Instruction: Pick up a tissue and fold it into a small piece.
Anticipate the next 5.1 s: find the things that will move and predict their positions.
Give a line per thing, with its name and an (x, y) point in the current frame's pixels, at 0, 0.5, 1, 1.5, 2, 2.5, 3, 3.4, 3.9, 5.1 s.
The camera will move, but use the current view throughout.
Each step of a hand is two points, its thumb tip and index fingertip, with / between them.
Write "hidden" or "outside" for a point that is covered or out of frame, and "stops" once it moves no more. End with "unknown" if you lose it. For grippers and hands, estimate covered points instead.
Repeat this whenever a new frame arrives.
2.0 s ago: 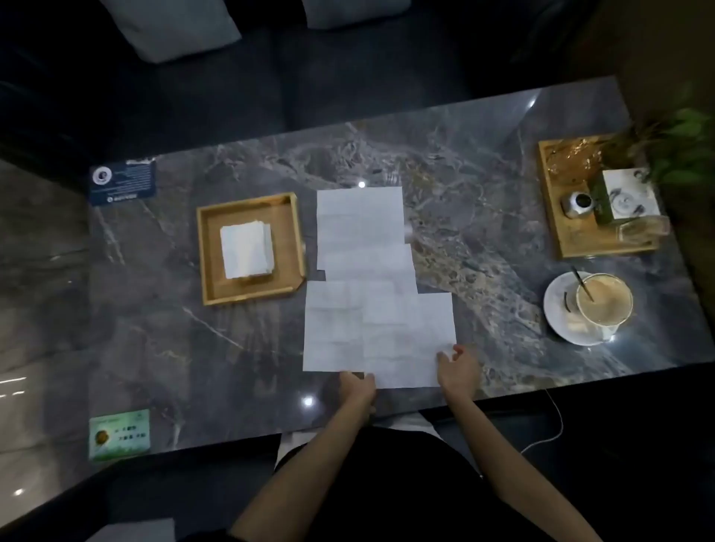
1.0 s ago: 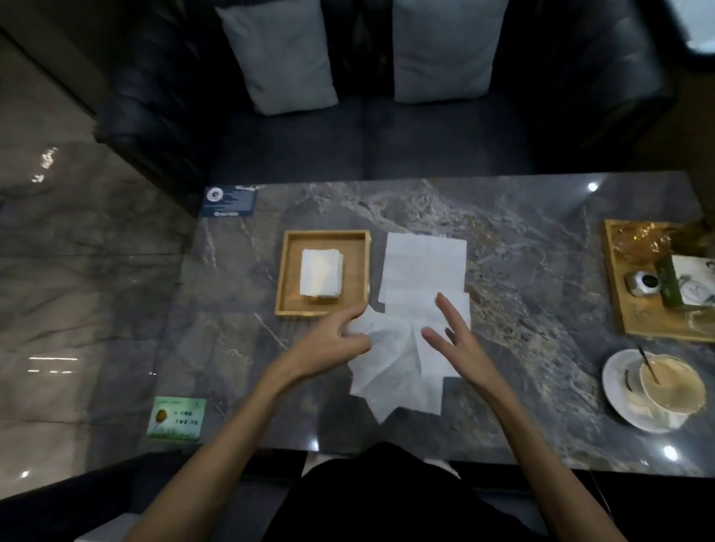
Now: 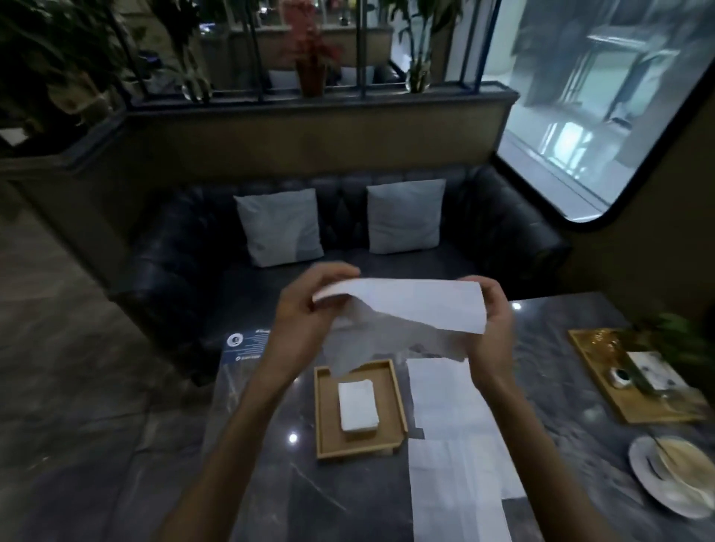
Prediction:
white paper tissue: (402, 316) (394, 266) (399, 164) (416, 131) (402, 110) (406, 92) (415, 26) (402, 37) (427, 76) (431, 48)
left hand: (344, 291)/(351, 280) (355, 251)/(328, 210) (340, 135)/(307, 127) (366, 93)/(368, 75) (355, 55)/(357, 46) (346, 50)/(344, 44) outside outside (416, 15)/(416, 23) (399, 13)/outside
right hand: (448, 301)/(458, 287) (462, 246)/(477, 231) (449, 132)/(452, 127) (493, 81)/(478, 64) (453, 89)/(457, 57) (471, 47)/(473, 42) outside outside outside outside

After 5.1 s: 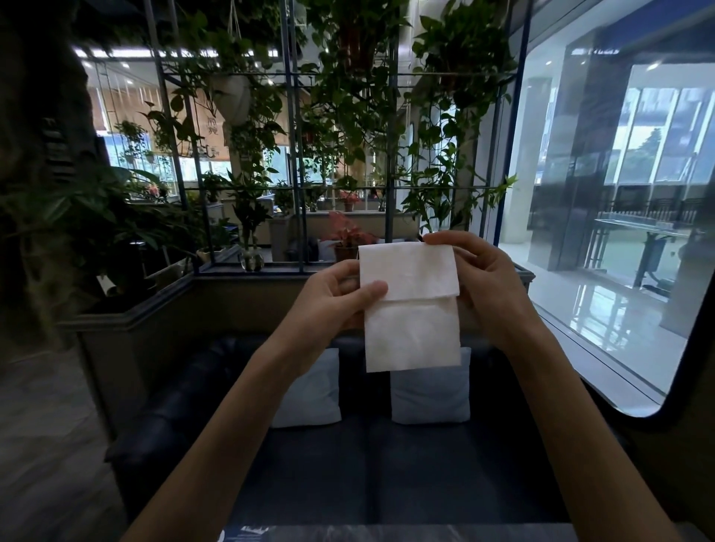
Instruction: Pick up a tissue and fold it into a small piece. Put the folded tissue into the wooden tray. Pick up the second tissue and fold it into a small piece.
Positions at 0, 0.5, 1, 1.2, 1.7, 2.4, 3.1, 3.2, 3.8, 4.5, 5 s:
white paper tissue: (410, 307) (400, 286) (414, 280) (409, 281) (389, 281) (346, 340) outside outside outside outside outside
left hand: (380, 286)/(382, 265) (371, 275)/(370, 255) (348, 255)/(374, 252) (364, 255)/(376, 252) (362, 277)/(356, 255) (323, 334)/(331, 332) outside outside outside outside outside
right hand: (440, 247)/(424, 238) (423, 274)/(418, 254) (443, 262)/(434, 263) (441, 266)/(428, 261) (415, 268)/(428, 230) (356, 339)/(350, 338) outside outside outside outside outside

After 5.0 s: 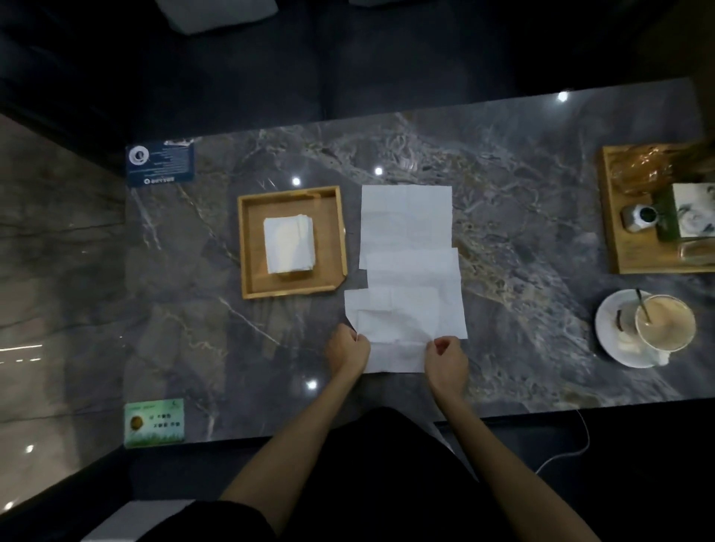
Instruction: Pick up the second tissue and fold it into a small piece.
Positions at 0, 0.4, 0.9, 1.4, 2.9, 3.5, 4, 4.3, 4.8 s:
white paper tissue: (393, 329) (309, 259) hidden hidden hidden hidden hidden hidden hidden
left hand: (358, 338)/(356, 341) (293, 211)/(308, 186) unknown
right hand: (433, 343)/(434, 348) (395, 264)/(406, 246) unknown

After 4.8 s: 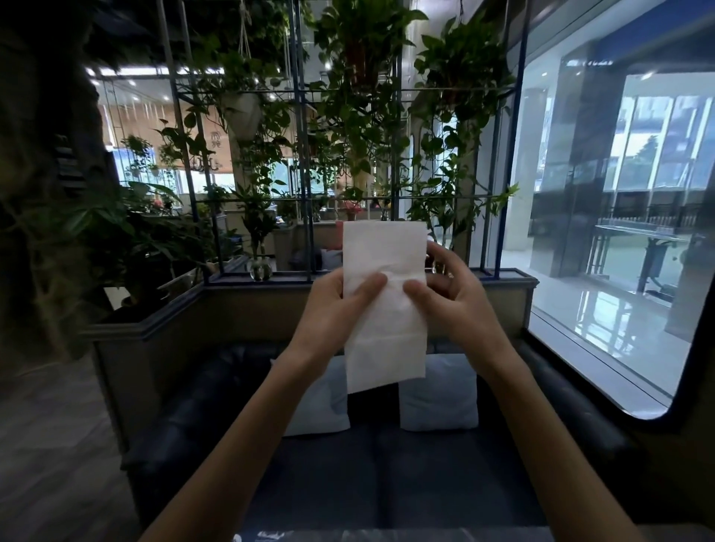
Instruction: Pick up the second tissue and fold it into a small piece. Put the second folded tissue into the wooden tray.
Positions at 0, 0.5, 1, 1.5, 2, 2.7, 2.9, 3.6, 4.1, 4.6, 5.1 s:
white paper tissue: (385, 305) (397, 311) (405, 320) (400, 301) (411, 302) (397, 310) (397, 324) (389, 443) outside outside outside
left hand: (383, 274)/(385, 269) (364, 260)/(357, 226) (376, 299)/(379, 276) (374, 288)/(375, 264) (354, 267)/(379, 273) (361, 306)/(360, 288) (379, 313)/(382, 306) (375, 448)/(377, 454) outside outside outside
right hand: (407, 284)/(421, 243) (419, 271)/(426, 234) (431, 262)/(419, 245) (417, 283)/(414, 262) (434, 297)/(421, 291) (422, 287)/(435, 252) (406, 295)/(409, 251) (403, 439)/(408, 422) outside outside outside

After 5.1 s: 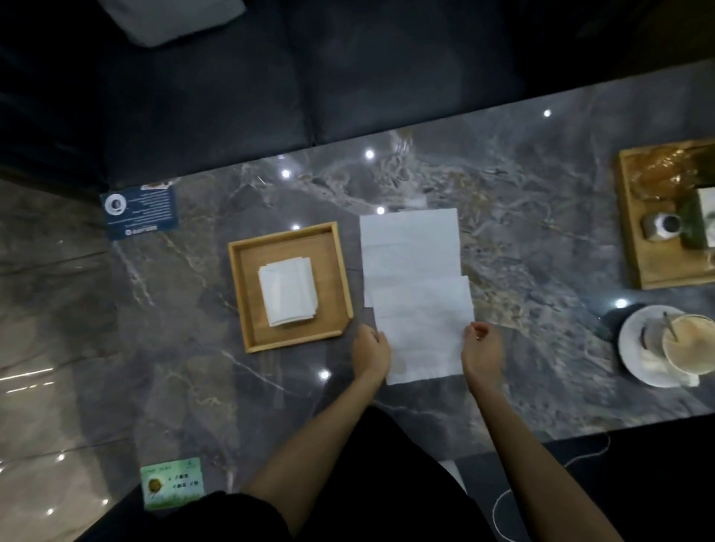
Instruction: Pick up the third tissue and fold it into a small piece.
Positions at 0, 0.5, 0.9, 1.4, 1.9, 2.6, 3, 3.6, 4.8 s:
white paper tissue: (422, 329) (426, 330) (425, 329) (239, 429) hidden hidden hidden hidden hidden
left hand: (379, 333)/(379, 343) (387, 337)/(386, 344) (377, 335)/(371, 328) (244, 370)/(249, 356) unknown
right hand: (472, 327)/(472, 330) (475, 323)/(473, 326) (471, 316)/(478, 312) (332, 361)/(344, 252) unknown

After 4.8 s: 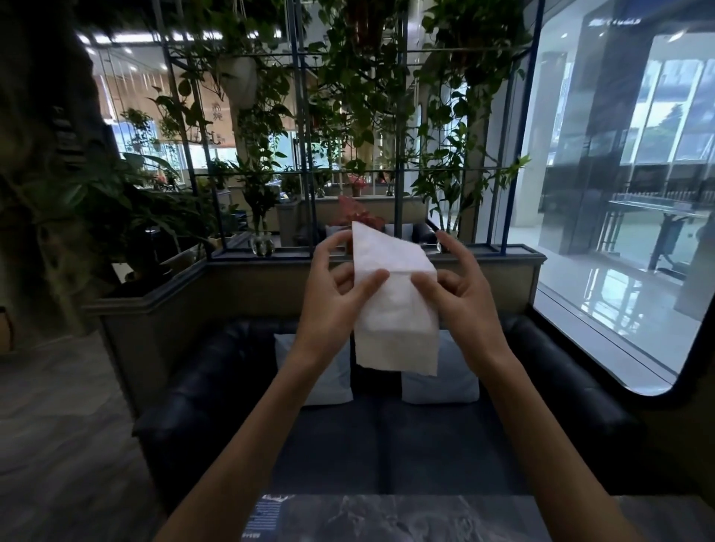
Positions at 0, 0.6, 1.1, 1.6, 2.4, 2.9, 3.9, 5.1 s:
white paper tissue: (394, 302) (391, 303) (397, 307) (412, 311) (384, 280) (396, 310) (383, 329) (377, 362)
left hand: (382, 270)/(353, 235) (365, 259)/(361, 261) (371, 259)/(361, 253) (392, 304)/(389, 303) (356, 283)/(361, 270) (362, 305)/(367, 309) (363, 316)/(365, 320) (357, 364)/(355, 358)
right hand: (417, 273)/(439, 232) (418, 260)/(421, 257) (410, 323)/(405, 290) (426, 288)/(422, 303) (439, 266)/(427, 279) (400, 307)/(396, 294) (412, 310)/(400, 310) (398, 364)/(400, 345)

